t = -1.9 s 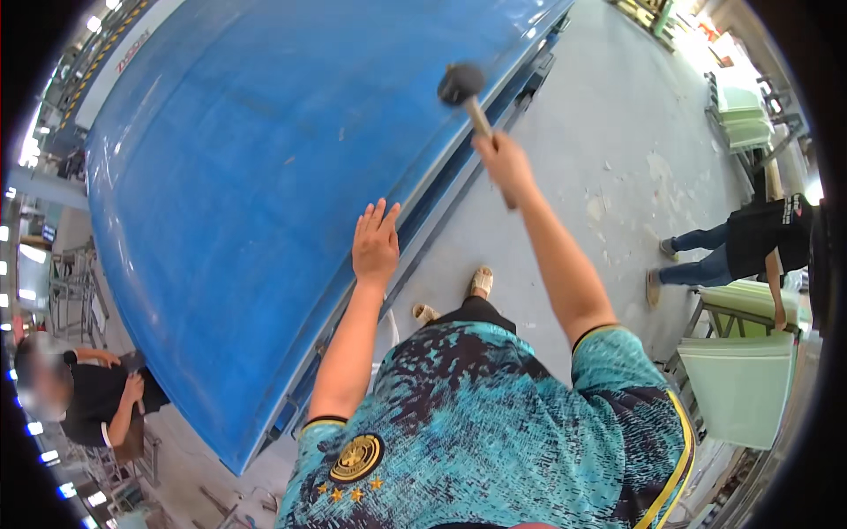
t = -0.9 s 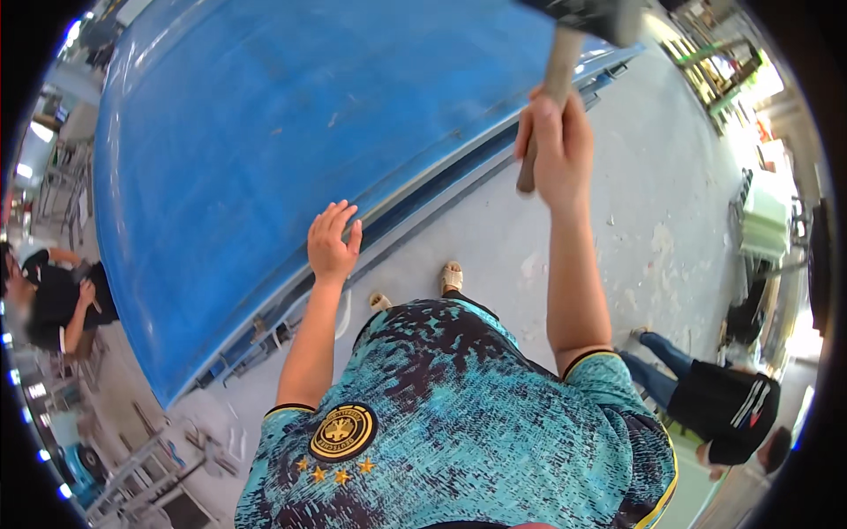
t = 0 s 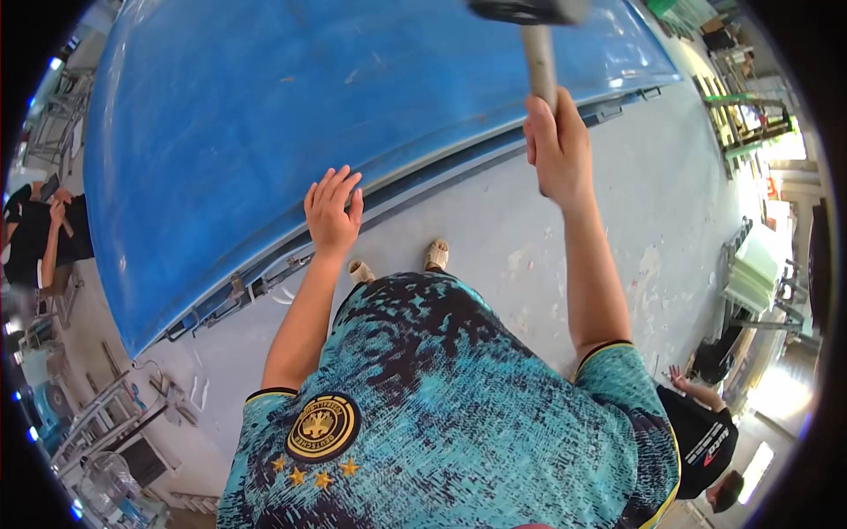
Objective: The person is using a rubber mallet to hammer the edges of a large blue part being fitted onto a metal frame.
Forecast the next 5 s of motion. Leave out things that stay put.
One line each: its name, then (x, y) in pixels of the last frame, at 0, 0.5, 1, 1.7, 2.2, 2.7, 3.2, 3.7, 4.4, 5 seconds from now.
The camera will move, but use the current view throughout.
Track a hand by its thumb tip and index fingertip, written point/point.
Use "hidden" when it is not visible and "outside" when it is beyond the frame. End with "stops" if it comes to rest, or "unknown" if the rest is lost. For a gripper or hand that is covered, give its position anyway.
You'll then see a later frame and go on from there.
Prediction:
black rubber mallet with wooden handle: (537, 46) (527, 112) (454, 157) (466, 157) (394, 163) (353, 130) (390, 164) (390, 207) (420, 245) (430, 242)
left hand: (357, 189)/(356, 176) (356, 188)/(357, 173) (356, 188)/(357, 171) (351, 209)/(354, 185) (343, 217)/(342, 190) (304, 234)/(299, 208) (309, 241)/(295, 212) (312, 240)/(299, 213) (252, 210)/(228, 189) (326, 252)/(324, 232)
right hand: (525, 111)/(530, 125) (498, 154)/(505, 163) (468, 190)/(483, 190) (444, 199)/(457, 195) (419, 210)/(435, 202) (380, 210)/(397, 201) (373, 221)/(391, 209) (407, 242)/(427, 243) (425, 283)/(434, 295) (423, 279)/(427, 293)

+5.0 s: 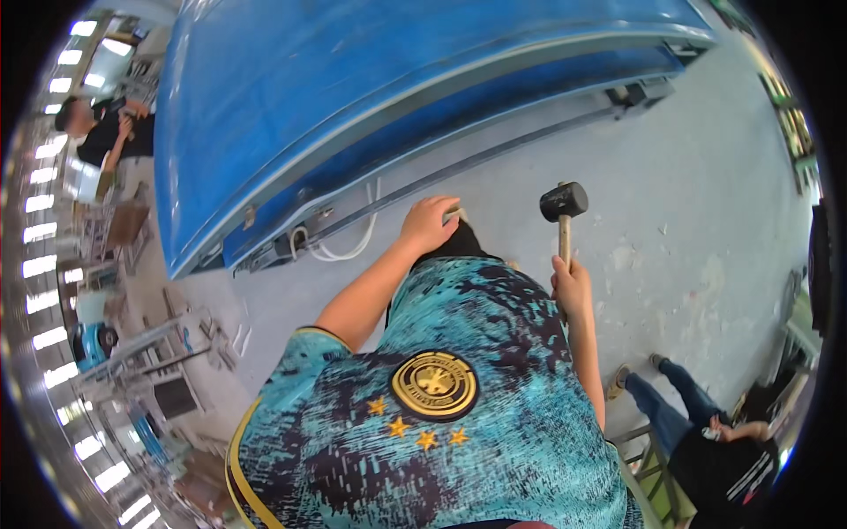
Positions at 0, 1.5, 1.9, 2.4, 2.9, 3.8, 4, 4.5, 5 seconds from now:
black rubber mallet with wooden handle: (565, 224) (370, 125) (633, 26) (517, 6) outside (651, 33) (586, 67) (577, 22) (639, 15)
left hand: (456, 218)/(454, 197) (395, 228)/(390, 223) (456, 115)/(452, 104) (440, 129)/(430, 120) (459, 128)/(449, 120) (455, 124)/(447, 116) (458, 121)/(450, 113) (459, 125)/(451, 114) (470, 134)/(456, 109)
right hand: (555, 259)/(554, 274) (411, 162)/(429, 155) (580, 57)/(572, 78) (514, 64)/(526, 77) (606, 27)/(606, 49) (625, 45)/(622, 62) (596, 95)/(606, 108) (596, 52)/(606, 68) (641, 58)/(643, 71)

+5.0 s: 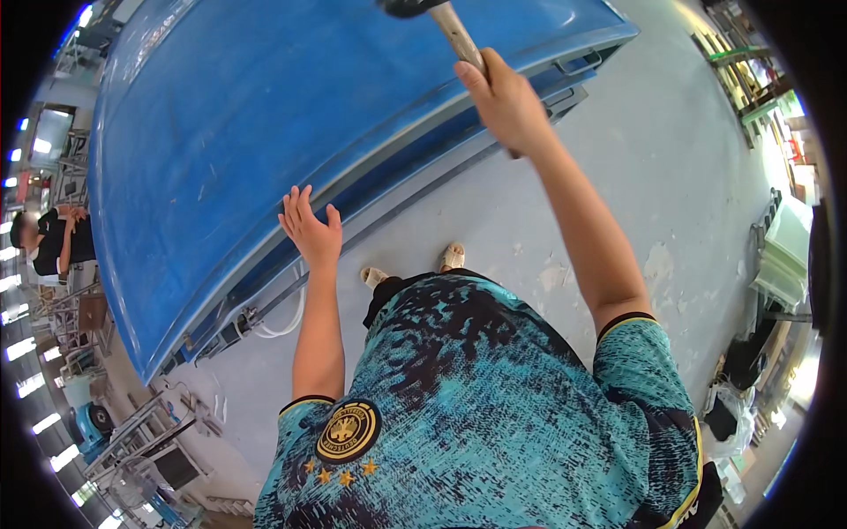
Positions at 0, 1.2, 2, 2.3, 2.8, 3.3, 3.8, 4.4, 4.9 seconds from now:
black rubber mallet with wooden handle: (449, 22) (472, 31) (488, 58) (519, 47) (536, 53) (539, 6) (477, 10) (517, 67) (329, 125)
left hand: (330, 204)/(310, 185) (333, 207)/(311, 184) (334, 205)/(312, 183) (335, 206)/(313, 182) (337, 209)/(313, 186) (339, 216)/(315, 192) (341, 212)/(317, 188) (342, 216)/(314, 185) (303, 307)/(277, 309)
right hand: (455, 77)/(474, 87) (486, 82)/(508, 94) (506, 82)/(523, 94) (524, 82)/(538, 91) (550, 74)/(561, 89) (542, 57)/(553, 70) (497, 60)/(514, 76) (539, 96)/(554, 101) (373, 156)/(393, 155)

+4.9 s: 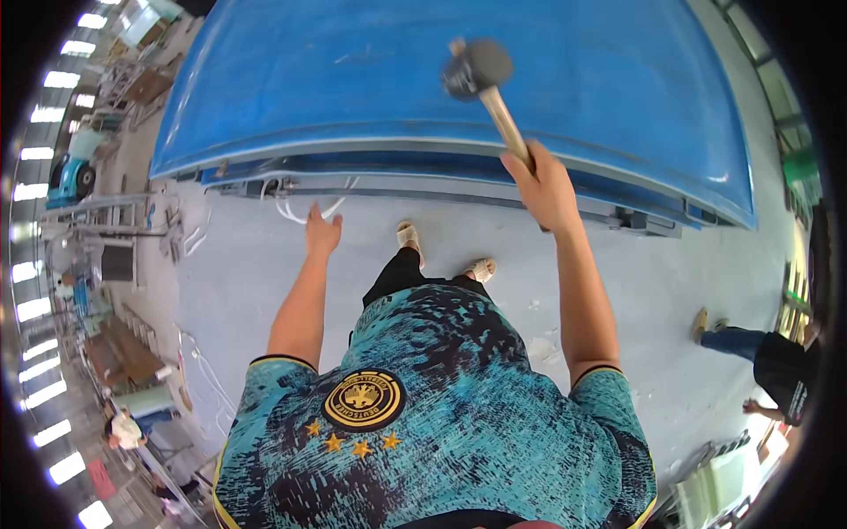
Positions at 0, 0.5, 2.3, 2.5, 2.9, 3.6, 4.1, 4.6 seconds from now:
black rubber mallet with wooden handle: (492, 102) (403, 73) (222, 151) (211, 186) (241, 249) (135, 179) (149, 148) (164, 208)
left hand: (341, 218)/(318, 203) (369, 355)/(364, 352) (305, 340)/(311, 341) (299, 346)/(310, 348) (268, 347)/(279, 349) (193, 299)/(200, 301) (173, 255)/(176, 258) (157, 217)/(159, 218)
right hand: (508, 154)/(520, 165) (415, 128)/(439, 131) (230, 170)/(248, 162) (225, 196)/(239, 191) (247, 254)/(251, 255) (138, 196)/(143, 199) (151, 156)/(153, 161) (162, 222)/(160, 228)

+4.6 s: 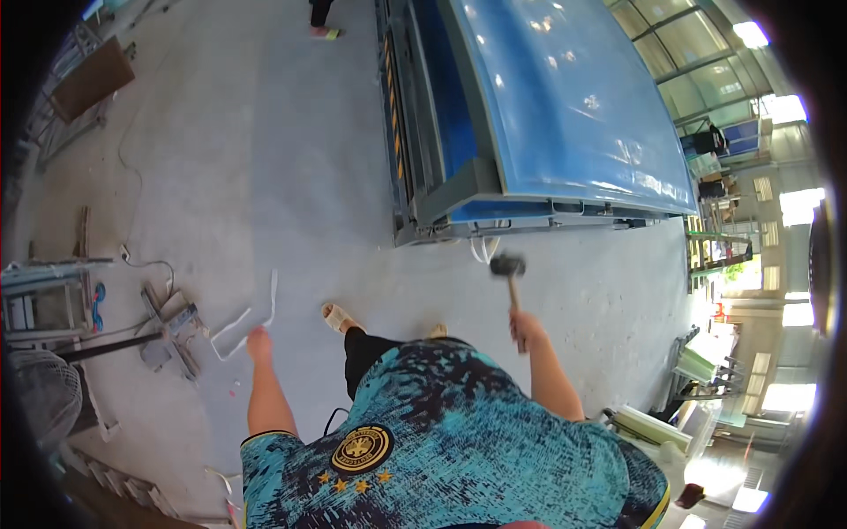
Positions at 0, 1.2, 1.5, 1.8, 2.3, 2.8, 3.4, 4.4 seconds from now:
black rubber mallet with wooden handle: (511, 283) (491, 391) (547, 359) (592, 338) (643, 309) (692, 265) (712, 208) (709, 193)
left hand: (267, 330)/(270, 332) (566, 232)/(565, 226) (653, 211)/(654, 206) (652, 187)/(652, 181) (673, 190)/(669, 186) (698, 201)/(697, 197) stops
right hand: (507, 309)/(510, 319) (485, 392)/(474, 404) (537, 358)/(531, 367) (573, 329)/(568, 336) (643, 312)/(640, 316) (690, 268)/(688, 270) (713, 214)/(712, 214) (711, 204)/(709, 207)

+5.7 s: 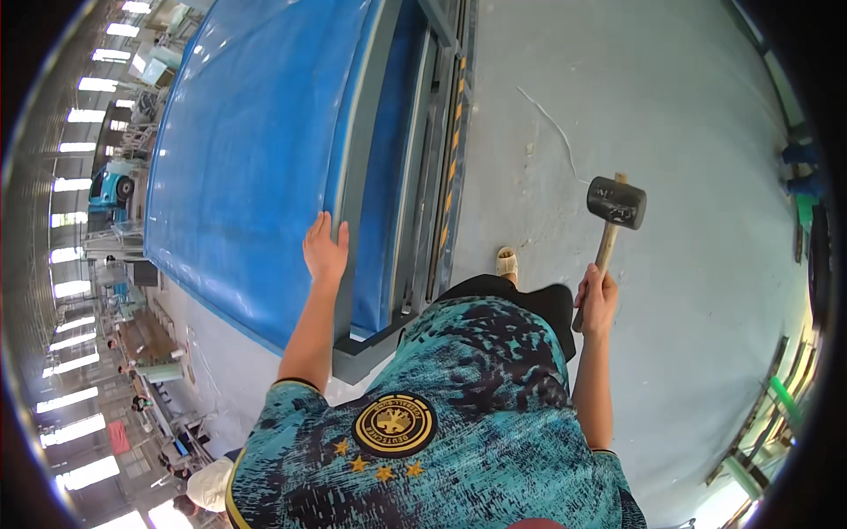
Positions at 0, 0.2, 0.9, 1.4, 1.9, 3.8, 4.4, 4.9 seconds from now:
black rubber mallet with wooden handle: (611, 229) (610, 240) (219, 441) (230, 414) (250, 356) (313, 261) (627, 124) outside
left hand: (343, 226)/(326, 214) (333, 244)/(316, 240) (285, 409)/(254, 399) (282, 433)/(256, 422) (296, 399)/(270, 395) (349, 249)/(313, 257) (368, 157)/(328, 153) (372, 110)/(342, 81)
right hand: (592, 265)/(585, 284) (593, 271)/(587, 288) (229, 463)/(255, 437) (243, 430)/(258, 403) (277, 376)/(296, 352) (349, 253)/(366, 234) (639, 142)/(649, 155) outside

